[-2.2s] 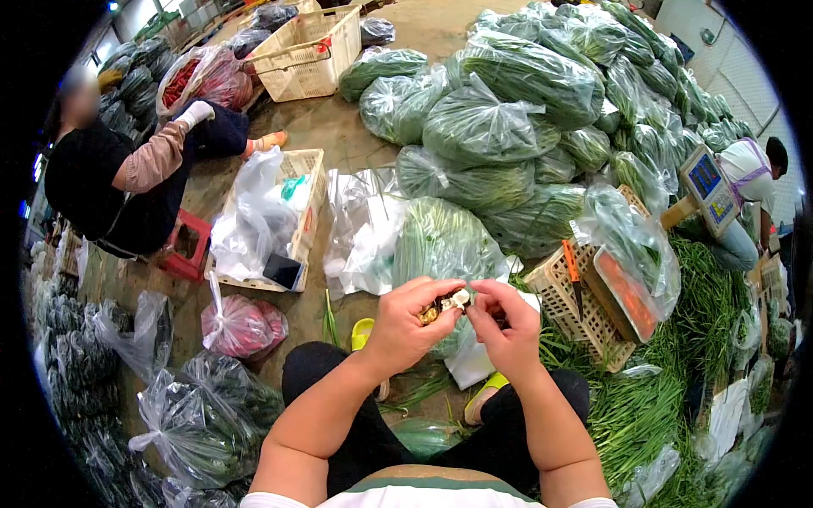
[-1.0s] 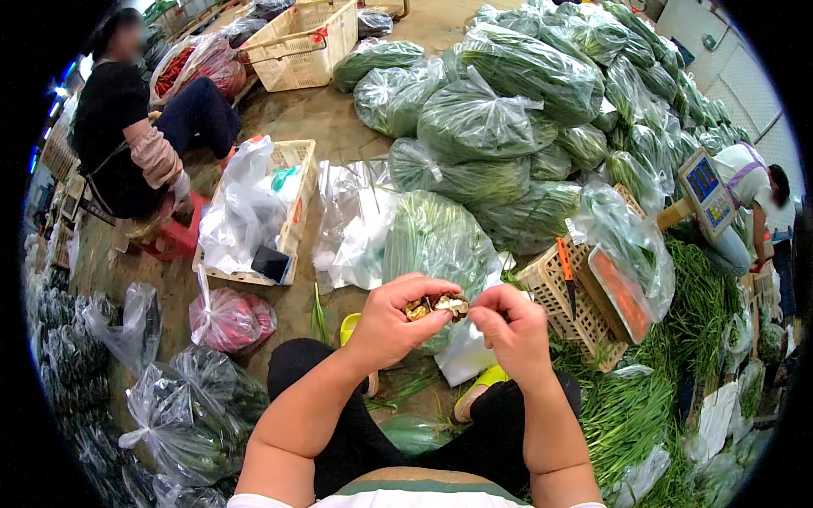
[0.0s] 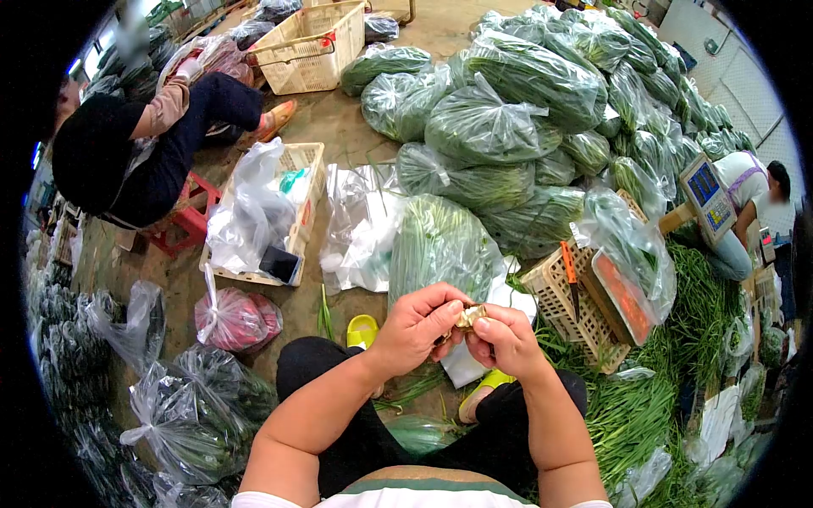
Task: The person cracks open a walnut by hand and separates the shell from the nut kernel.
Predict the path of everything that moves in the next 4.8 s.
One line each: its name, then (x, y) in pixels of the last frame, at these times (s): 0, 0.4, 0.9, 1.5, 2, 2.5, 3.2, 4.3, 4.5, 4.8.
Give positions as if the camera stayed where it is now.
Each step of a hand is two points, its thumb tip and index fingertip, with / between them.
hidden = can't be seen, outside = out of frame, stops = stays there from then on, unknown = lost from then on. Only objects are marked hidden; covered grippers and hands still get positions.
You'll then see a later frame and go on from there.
cracked walnut: (469, 317) (468, 304) (471, 298) (480, 298) (494, 296) hidden hidden (552, 485) (476, 309) (457, 298)
left hand: (458, 306)/(469, 312) (456, 295)/(470, 299) (466, 310)/(453, 294) (454, 300)/(447, 297) (464, 332)/(471, 320) (455, 307)/(465, 308) (461, 311)/(469, 318) (452, 311)/(462, 319) (439, 297)/(453, 294) (439, 287)/(457, 277)
right hand: (476, 319)/(473, 339) (480, 302)/(470, 321) (479, 303)/(475, 322) (486, 301)/(478, 316) (503, 299)/(497, 316) outside outside (503, 466)/(498, 444) (477, 327)/(464, 346) (463, 304)/(451, 317)

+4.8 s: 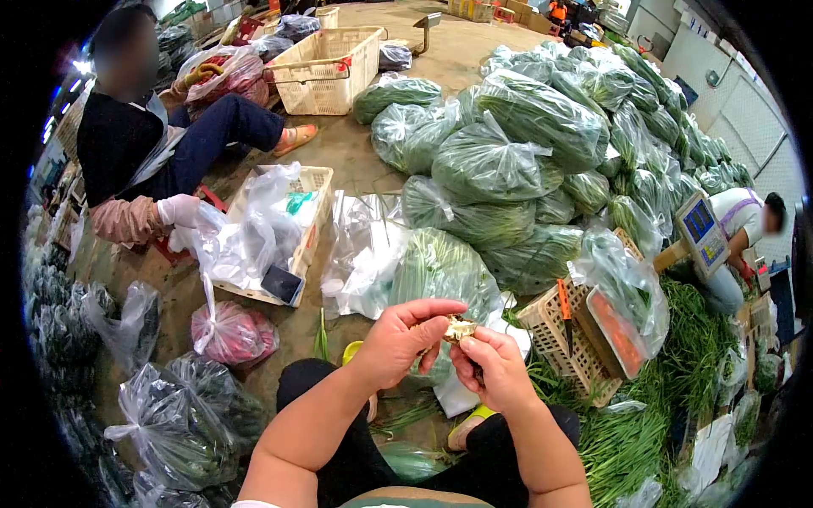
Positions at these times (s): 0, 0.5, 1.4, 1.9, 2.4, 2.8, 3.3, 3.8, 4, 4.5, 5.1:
cracked walnut: (460, 330) (464, 321) (460, 337) (451, 331) (461, 343) (452, 346) (457, 336) (460, 321) (457, 325) (461, 325) (473, 372)
dark walnut shell fragments: hidden hidden hidden (480, 360) (478, 354) (479, 350) (481, 346) (487, 350) (490, 352) (496, 356) (501, 359)
left hand: (444, 319)/(461, 311) (460, 327)/(457, 323) (461, 332)/(463, 332) (446, 313)/(458, 324) (456, 327)/(452, 346) (452, 323)/(453, 356) (453, 317)/(458, 343) (463, 332)/(466, 313) (463, 338)/(465, 324) (462, 340)/(474, 315) (473, 406)/(496, 353)
right hand: (466, 336)/(453, 348) (476, 328)/(474, 328) (468, 334)/(467, 352) (481, 334)/(463, 342) (446, 353)/(470, 351) (453, 357)/(463, 356) (455, 347)/(460, 324) (465, 334)/(470, 327) (465, 336)/(467, 334) (491, 325)/(486, 325) (496, 330)/(495, 327)

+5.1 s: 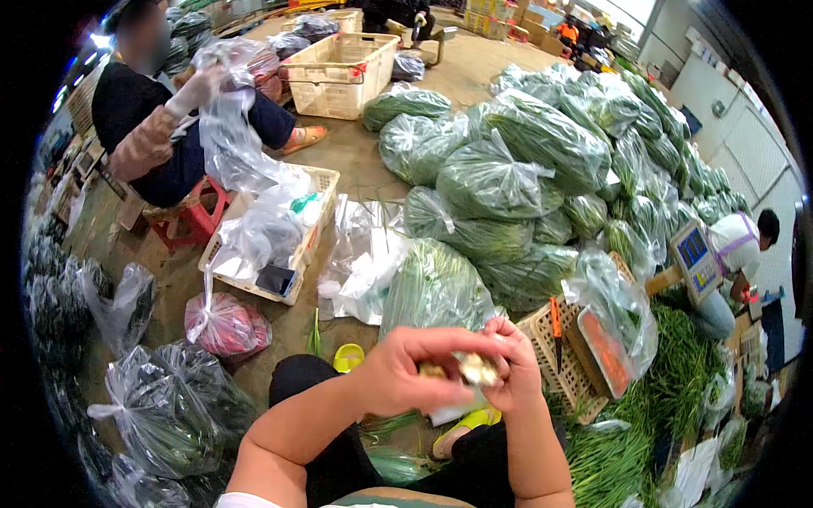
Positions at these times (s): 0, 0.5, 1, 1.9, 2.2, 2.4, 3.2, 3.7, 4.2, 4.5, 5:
cracked walnut: (475, 370) (439, 493) (419, 495) (382, 496) (419, 409) (449, 297) (459, 486) hidden hidden hidden hidden
left hand: (474, 401)/(497, 353) outside outside outside (425, 471)/(488, 424) (430, 301)/(461, 281) outside outside outside outside outside
right hand: (494, 336)/(493, 334) (491, 340)/(495, 339) (476, 338)/(480, 337) (474, 343)/(475, 340) (474, 334)/(474, 334) (482, 328)/(479, 331) (485, 331)/(483, 335) (480, 330)/(477, 333) (471, 331)/(471, 334) (471, 332)/(469, 335) unknown

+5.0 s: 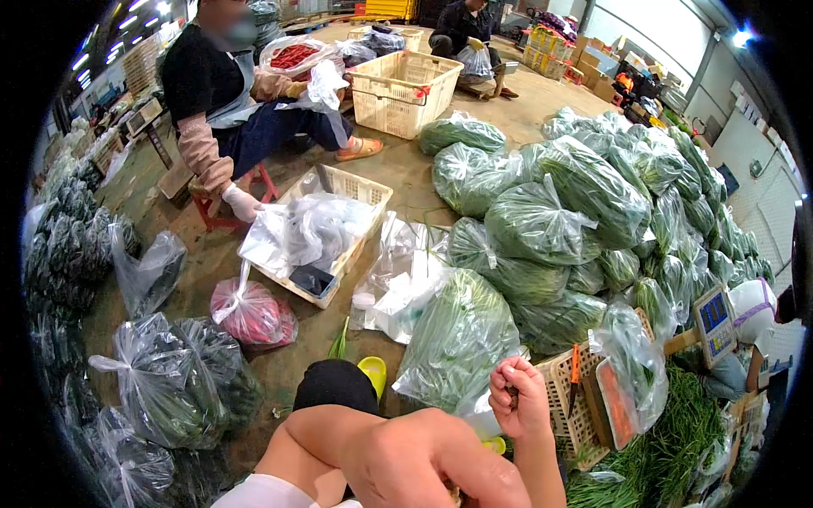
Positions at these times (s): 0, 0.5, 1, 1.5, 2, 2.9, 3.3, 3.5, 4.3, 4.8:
cracked walnut: hidden hidden hidden hidden (531, 407) (489, 355) (493, 355) (499, 355) (513, 336) (511, 326)
dark walnut shell fragments: (512, 396) (512, 398) (506, 398) (502, 399) (519, 399) (548, 397) hidden hidden hidden hidden
left hand: outside outside outside outside (528, 418)/(543, 405) (507, 316)/(495, 331) (518, 325)/(507, 341) (521, 328)/(512, 345) (514, 338)/(530, 311) (518, 340)/(524, 305)

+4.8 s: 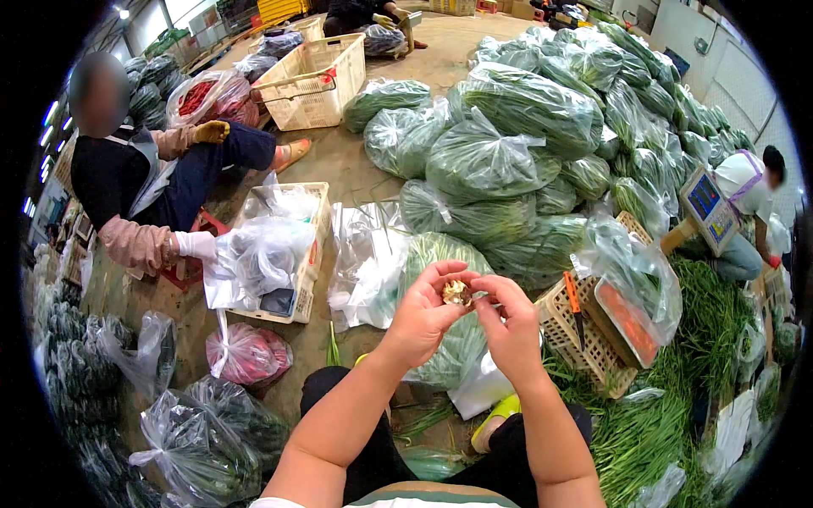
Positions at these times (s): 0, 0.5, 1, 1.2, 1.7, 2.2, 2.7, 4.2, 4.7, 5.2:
cracked walnut: (456, 293) (431, 295) (445, 299) (451, 296) (457, 294) (458, 292) (447, 294) (444, 299) (420, 294) (416, 304)
left hand: (468, 308)/(464, 265) (433, 309)/(444, 277) (443, 311)/(451, 283) (451, 309)/(461, 285) (458, 306)/(464, 285) (453, 303)/(462, 284) (448, 301)/(453, 289) (439, 304)/(445, 293) (432, 295)/(434, 289) (443, 302)/(448, 294)
right hand: (477, 305)/(477, 289) (451, 298)/(450, 277) (456, 309)/(452, 286) (465, 304)/(461, 286) (472, 298)/(472, 283) (480, 288)/(476, 278) (466, 293)/(460, 288) (463, 295)/(459, 291) (474, 289)/(469, 281) (465, 295)/(465, 293)

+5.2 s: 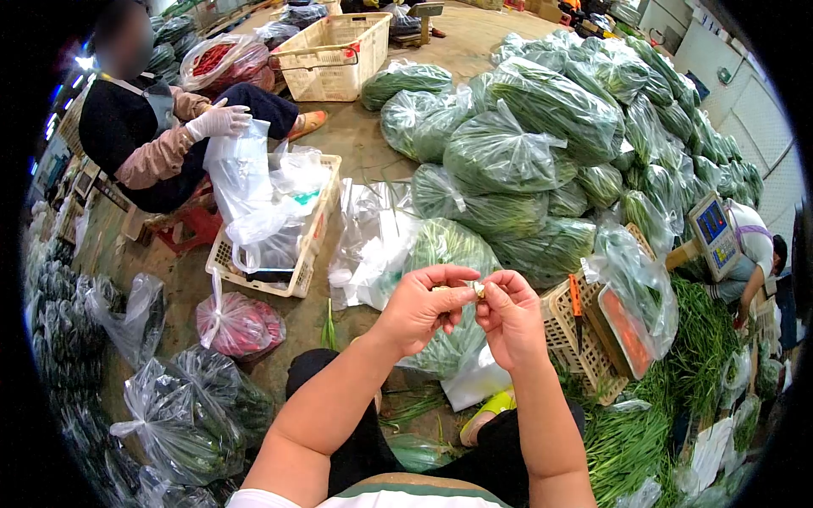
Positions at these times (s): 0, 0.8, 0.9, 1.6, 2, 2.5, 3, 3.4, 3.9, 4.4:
small pale walnut kernel piece: (479, 288) (479, 284) (477, 313) hidden hidden hidden hidden hidden hidden hidden
left hand: (470, 289)/(474, 281) (466, 287)/(469, 275) (460, 283)/(463, 270) (474, 292)/(475, 281) (470, 290)/(472, 283) (470, 289)/(469, 281) (435, 258)/(454, 260) (416, 256)/(457, 265) (436, 269)/(469, 279) (432, 263)/(470, 278)
right hand: (492, 284)/(491, 282) (485, 294)/(484, 283) (480, 328)/(480, 310) outside outside (497, 406)/(475, 400) (435, 390)/(436, 373) (460, 313)/(463, 306) (459, 306)/(464, 288) (473, 297)/(475, 287)

